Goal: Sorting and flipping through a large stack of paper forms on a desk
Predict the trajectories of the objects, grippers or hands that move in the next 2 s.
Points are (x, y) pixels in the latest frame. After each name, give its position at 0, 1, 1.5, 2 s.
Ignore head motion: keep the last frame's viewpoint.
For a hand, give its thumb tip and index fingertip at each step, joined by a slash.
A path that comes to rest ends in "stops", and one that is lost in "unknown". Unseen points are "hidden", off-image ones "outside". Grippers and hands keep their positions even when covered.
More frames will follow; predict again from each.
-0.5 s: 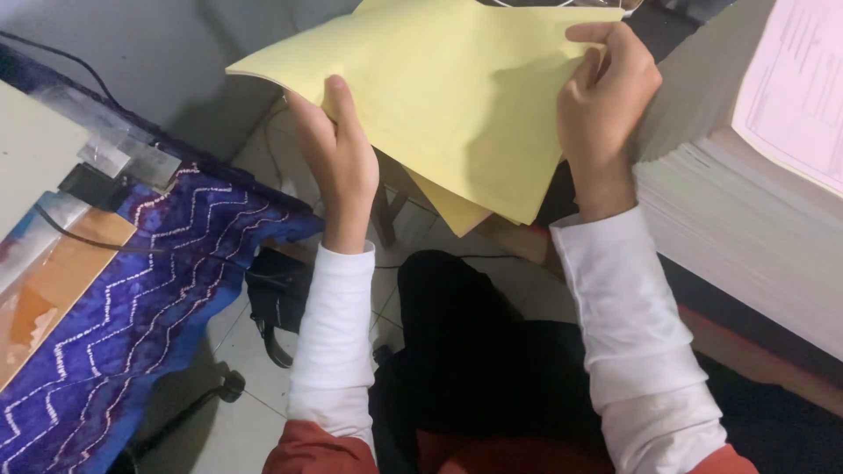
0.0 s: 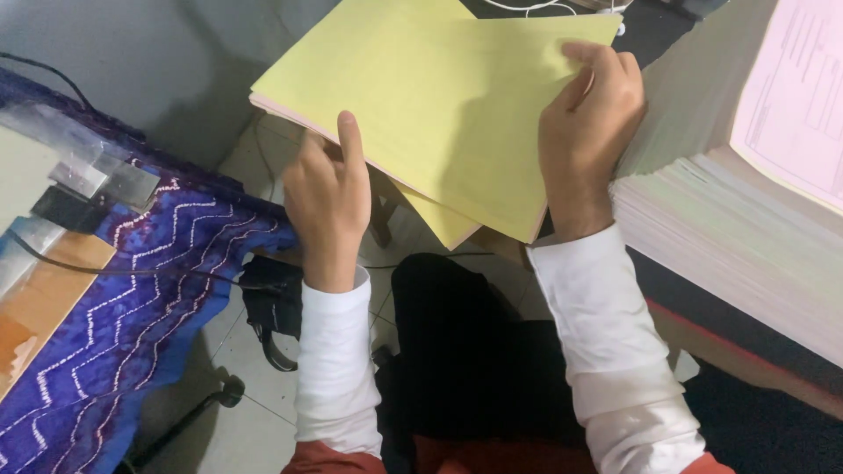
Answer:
left hand: (345, 120)/(347, 147) (456, 236)/(441, 236) (472, 243)/(444, 215) (468, 238)/(443, 210)
right hand: (592, 84)/(566, 55) (592, 70)/(573, 48) (587, 67)/(568, 45) (583, 68)/(569, 44)

